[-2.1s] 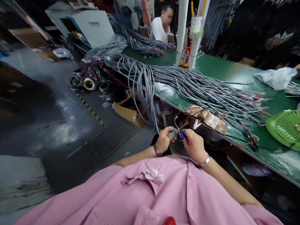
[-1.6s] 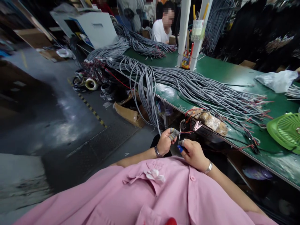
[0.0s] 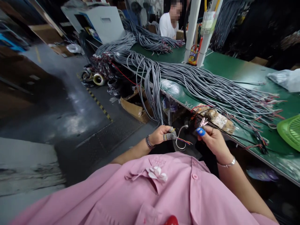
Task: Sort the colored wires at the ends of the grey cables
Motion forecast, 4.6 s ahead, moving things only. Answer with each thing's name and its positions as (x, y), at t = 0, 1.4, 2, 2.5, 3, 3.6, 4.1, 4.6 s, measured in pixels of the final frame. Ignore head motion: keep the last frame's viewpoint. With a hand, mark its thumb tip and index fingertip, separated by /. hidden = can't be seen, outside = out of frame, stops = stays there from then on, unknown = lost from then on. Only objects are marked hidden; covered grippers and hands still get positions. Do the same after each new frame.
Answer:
grey cable with colored wire ends: (175, 137) (197, 127) (195, 134) (191, 141) (193, 134) (193, 136) (189, 135) (191, 139)
left hand: (157, 137)/(156, 138) (181, 122)/(179, 127) (179, 129)/(176, 133) (175, 135)/(173, 138) (176, 129)/(175, 133) (176, 130)/(174, 134) (173, 131)/(171, 133) (174, 138)/(172, 145)

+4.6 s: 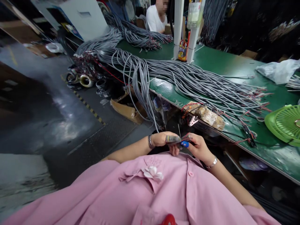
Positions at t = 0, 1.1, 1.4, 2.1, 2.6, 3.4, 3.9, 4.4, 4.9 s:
grey cable with colored wire ends: (178, 140) (169, 134) (168, 134) (169, 134) (170, 135) (168, 134) (168, 134) (169, 134) (170, 137)
left hand: (161, 140)/(161, 146) (150, 133)/(153, 139) (149, 133)/(152, 139) (152, 134)/(154, 139) (152, 134)/(154, 139) (149, 133)/(152, 138) (150, 134)/(153, 139) (150, 134)/(153, 139) (151, 136)/(154, 141)
right hand: (165, 142)/(163, 143) (166, 134)/(162, 132) (161, 132)/(158, 131) (162, 130)/(157, 127) (163, 130)/(160, 128) (163, 133)/(160, 130) (161, 131)/(158, 128) (161, 131)/(160, 130) (163, 129)/(163, 127)

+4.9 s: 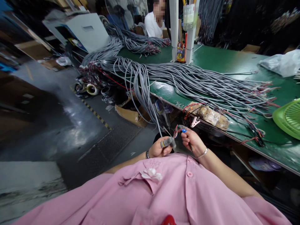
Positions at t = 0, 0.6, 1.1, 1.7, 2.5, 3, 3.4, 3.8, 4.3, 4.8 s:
right hand: (165, 131)/(165, 129) (162, 133)/(162, 133) (161, 133)/(160, 131) (167, 131)/(169, 130) (161, 131)/(159, 129) (161, 133)/(160, 131) (162, 133)/(160, 130) (163, 132)/(164, 131) (163, 132)/(162, 130) (161, 132)/(160, 128)

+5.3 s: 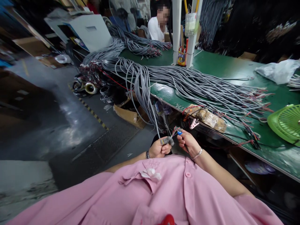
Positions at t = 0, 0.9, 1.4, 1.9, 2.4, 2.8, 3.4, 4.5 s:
grey cable with colored wire ends: (171, 138) (164, 133) (165, 134) (163, 131) (170, 138) (180, 144) (186, 131) (185, 131)
left hand: (152, 139)/(154, 142) (146, 138)/(147, 142) (147, 137)/(148, 142) (146, 135)/(146, 140) (152, 140)/(155, 147) (161, 149)/(162, 151) (168, 133)/(166, 133) (167, 132)/(167, 134)
right hand: (160, 133)/(158, 129) (158, 132)/(160, 133) (157, 129)/(156, 128) (157, 138)/(156, 135) (159, 140)/(155, 139) (172, 140)/(173, 143) (180, 125)/(177, 133) (184, 124)/(177, 133)

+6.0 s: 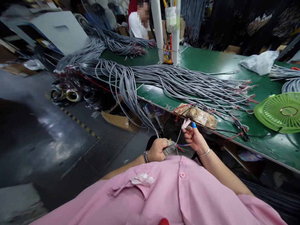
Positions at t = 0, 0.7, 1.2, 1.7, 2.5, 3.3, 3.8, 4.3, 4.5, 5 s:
grey cable with colored wire ends: (174, 146) (178, 139) (176, 143) hidden hidden hidden hidden hidden hidden hidden
grey cable with colored wire ends: hidden hidden hidden hidden hidden hidden (183, 93) (168, 63) (187, 98) (191, 149)
left hand: (157, 149)/(155, 149) (160, 141)/(157, 144) (158, 147)/(157, 146) (141, 145)/(144, 141) (141, 152)/(143, 148) (142, 126)/(144, 124) (161, 102)/(162, 98) (144, 71)/(144, 75) (166, 111)/(162, 113) (176, 164)/(174, 165)

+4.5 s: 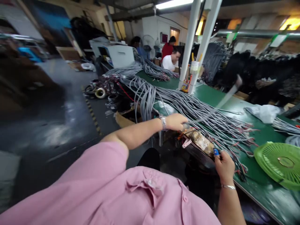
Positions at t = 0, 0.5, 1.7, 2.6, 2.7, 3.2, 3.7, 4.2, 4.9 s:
grey cable with colored wire ends: (187, 123) (183, 163) (168, 157) (164, 165) (166, 164) (168, 165) (162, 157) (163, 165) (175, 148)
left hand: (170, 128)/(166, 130) (168, 172)/(166, 175) (151, 154)/(151, 152) (147, 158)/(147, 162) (149, 157)/(148, 161) (151, 164)/(152, 165) (147, 153)/(147, 158) (147, 161)/(146, 164) (160, 144)/(158, 146)
right hand: (199, 153)/(202, 160) (196, 153)/(200, 160) (161, 153)/(160, 155) (170, 153)/(170, 159) (172, 154)/(172, 162) (155, 160)/(157, 167) (166, 157)/(165, 153) (156, 152)/(159, 163) (171, 138)/(168, 145)

